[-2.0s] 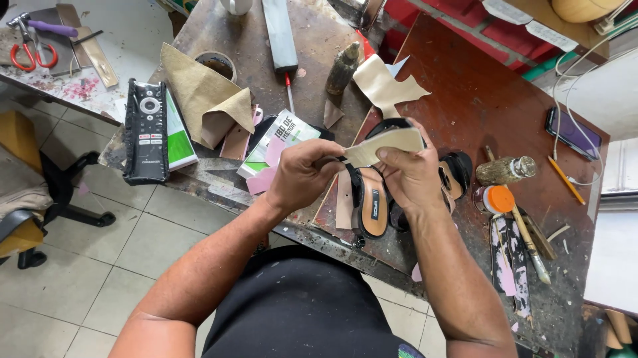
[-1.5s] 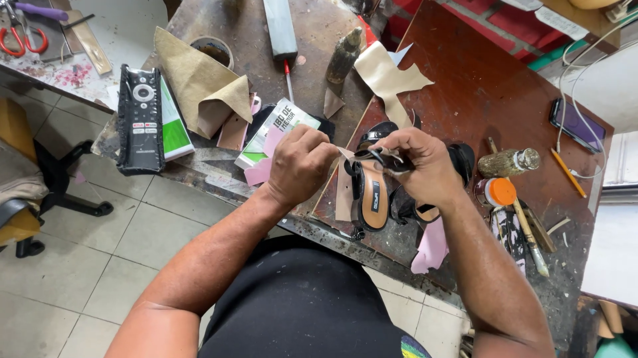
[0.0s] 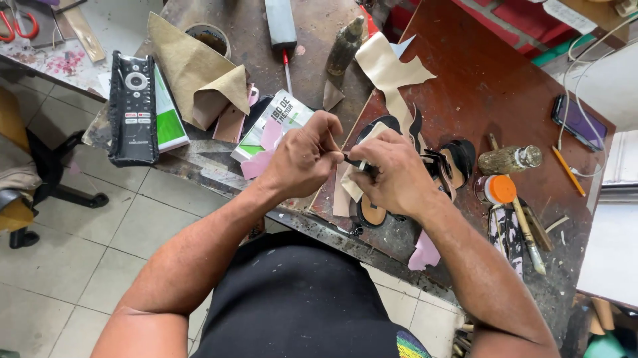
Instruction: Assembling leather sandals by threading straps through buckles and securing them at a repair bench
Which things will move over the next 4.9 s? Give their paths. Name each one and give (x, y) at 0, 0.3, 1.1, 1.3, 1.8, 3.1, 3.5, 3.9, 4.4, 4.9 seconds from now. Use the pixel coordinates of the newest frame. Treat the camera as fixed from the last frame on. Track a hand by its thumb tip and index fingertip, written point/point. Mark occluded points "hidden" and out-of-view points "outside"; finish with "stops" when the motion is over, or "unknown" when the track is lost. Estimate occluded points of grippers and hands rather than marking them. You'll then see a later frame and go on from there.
beige and black leather strap: (361, 159) (366, 163) (344, 184) (354, 161) (364, 157) (338, 187) (335, 188) (327, 196) (333, 187) (329, 192)
black heeled sandal with purple sole: (372, 189) (372, 189) (372, 189) (372, 189) (368, 177) (340, 151) (346, 142) (345, 141) (343, 136) (336, 134)
left hand: (337, 157)/(339, 137) (337, 152)/(338, 132) (346, 167)/(362, 159) (341, 159)/(345, 144) (380, 225)/(353, 190) (309, 203)/(310, 168) (316, 200)/(313, 167) (311, 197)/(312, 167) (314, 198)/(312, 164) (312, 196)/(311, 162)
right hand: (359, 175)/(347, 160) (366, 176)/(352, 150) (369, 168)/(367, 167) (365, 170)/(369, 160) (363, 162)/(373, 161) (364, 195)/(352, 168) (336, 193)/(338, 179) (336, 194)/(336, 198) (339, 179)/(343, 186) (335, 180)/(341, 188)

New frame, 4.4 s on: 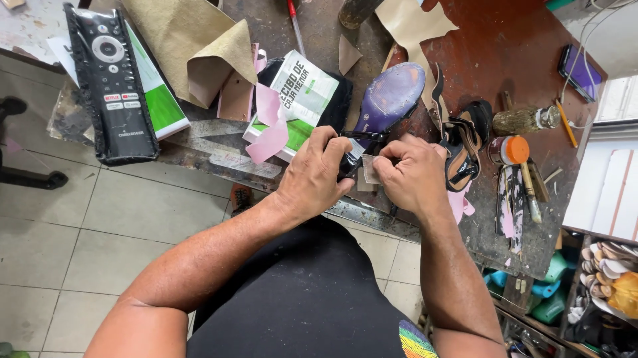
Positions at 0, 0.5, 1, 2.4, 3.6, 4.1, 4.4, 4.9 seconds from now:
beige and black leather strap: (370, 170) (363, 174) (364, 172) (360, 155) (355, 161) (357, 161) (359, 165) (422, 185)
black heeled sandal with purple sole: (381, 112) (377, 112) (371, 112) (359, 111) stops
left hand: (344, 180)/(347, 147) (344, 180)/(348, 146) (349, 187)/(355, 151) (333, 160)/(344, 141) (335, 163)/(343, 138) (336, 165)/(344, 137) (335, 164)/(343, 136) (352, 169)/(352, 140)
right hand: (376, 161)/(380, 169) (370, 161)/(376, 169) (368, 157)/(369, 165) (357, 153)/(364, 160) (355, 150)/(357, 164) (359, 149)/(358, 157) (359, 150)/(359, 157) (356, 149)/(380, 137)

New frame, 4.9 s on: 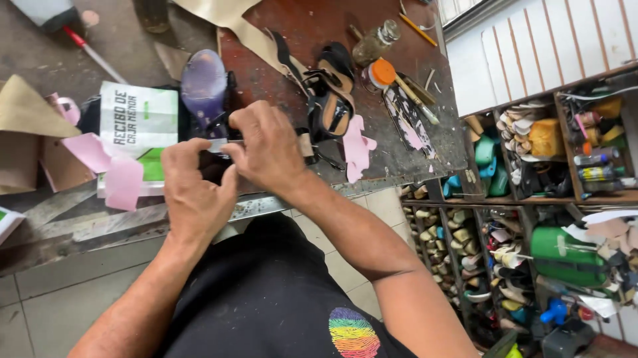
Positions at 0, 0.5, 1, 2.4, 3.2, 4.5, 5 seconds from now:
beige and black leather strap: (302, 146) (285, 155) (322, 212) (274, 222) (278, 226) (270, 228) (273, 223)
black heeled sandal with purple sole: (206, 107) (233, 113) (298, 151) (270, 161) (272, 164) (268, 166) (265, 165)
wooden-handled knife tool: (419, 92) (427, 87) (419, 78) (297, 180) (290, 180) (287, 181) (371, 202)
left hand: (232, 167)/(208, 140) (247, 164)/(217, 149) (287, 213)/(281, 196) (256, 180)/(249, 171) (256, 178)/(247, 172) (246, 175)/(237, 167) (241, 177)/(234, 175)
right hand: (221, 146)/(234, 123) (436, 100)/(440, 95) (425, 86)/(415, 68) (311, 181)/(293, 194) (305, 186)/(291, 194) (303, 192)/(289, 198) (390, 224)/(361, 215)

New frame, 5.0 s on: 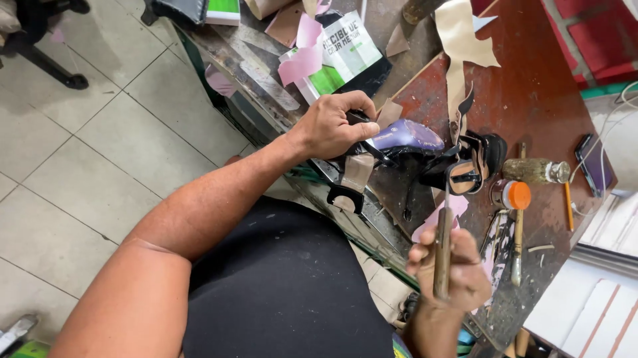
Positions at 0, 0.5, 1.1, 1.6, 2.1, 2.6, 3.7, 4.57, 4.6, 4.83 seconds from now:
black heeled sandal with purple sole: (399, 139) (399, 135) (396, 129) (397, 130) (399, 128) stops
wooden-handled knife tool: (443, 249) (401, 179) (426, 184) (402, 175) (400, 176) (390, 184) (398, 182) (419, 176) (419, 176) (413, 181)
left hand: (376, 128)/(371, 124) (377, 131)/(377, 111) (373, 124)/(369, 108) (374, 125)/(370, 110) (377, 123)/(372, 110) (378, 122)/(371, 110) (380, 122)/(374, 111) stops
right hand: (449, 275)/(442, 236) (381, 175)/(395, 168) (385, 176)/(400, 164) (358, 169)/(373, 159) (356, 165)/(366, 156) (352, 164)/(361, 158) (358, 165)/(366, 161) (376, 163)/(383, 160) stops

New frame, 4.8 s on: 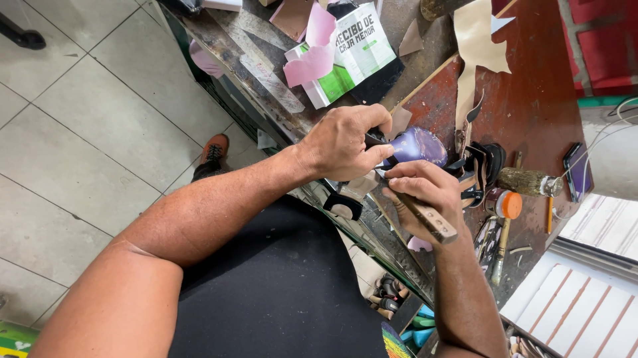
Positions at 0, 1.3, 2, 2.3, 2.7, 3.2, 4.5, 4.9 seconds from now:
right hand: (383, 188)/(388, 186) (370, 193)/(381, 184) (370, 190)/(377, 184) (377, 191)/(388, 185) (372, 190)/(382, 184) (388, 194)/(397, 189) (390, 192)/(397, 189) (382, 188)/(387, 189)

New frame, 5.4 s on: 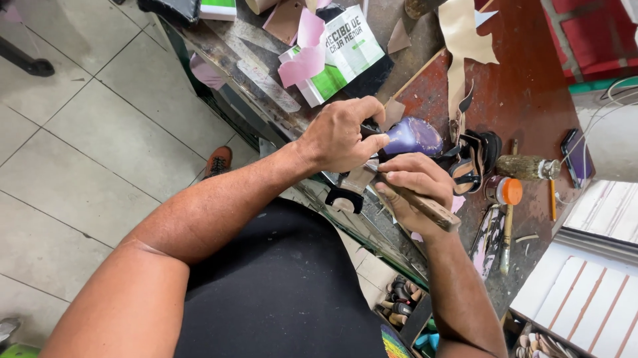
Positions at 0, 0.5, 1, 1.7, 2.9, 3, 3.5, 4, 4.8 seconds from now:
wooden-handled knife tool: (420, 202) (406, 200) (409, 200) (414, 196) (409, 193) (410, 192) (396, 201) (419, 195) (423, 196)
left hand: (387, 137)/(382, 122) (386, 133)/(380, 119) (386, 131)/(379, 117) (386, 131)/(380, 116) (384, 129)/(377, 114) (385, 129)/(377, 115) (383, 125)/(375, 113) (385, 130)/(376, 116) (385, 133)/(380, 116)
right hand: (377, 185)/(385, 180) (362, 183)/(371, 177) (365, 180)/(373, 176) (371, 178)/(379, 175) (365, 178)/(376, 172) (367, 177)/(376, 171) (356, 175)/(362, 174) (377, 179)/(386, 176) (380, 177)/(390, 173)

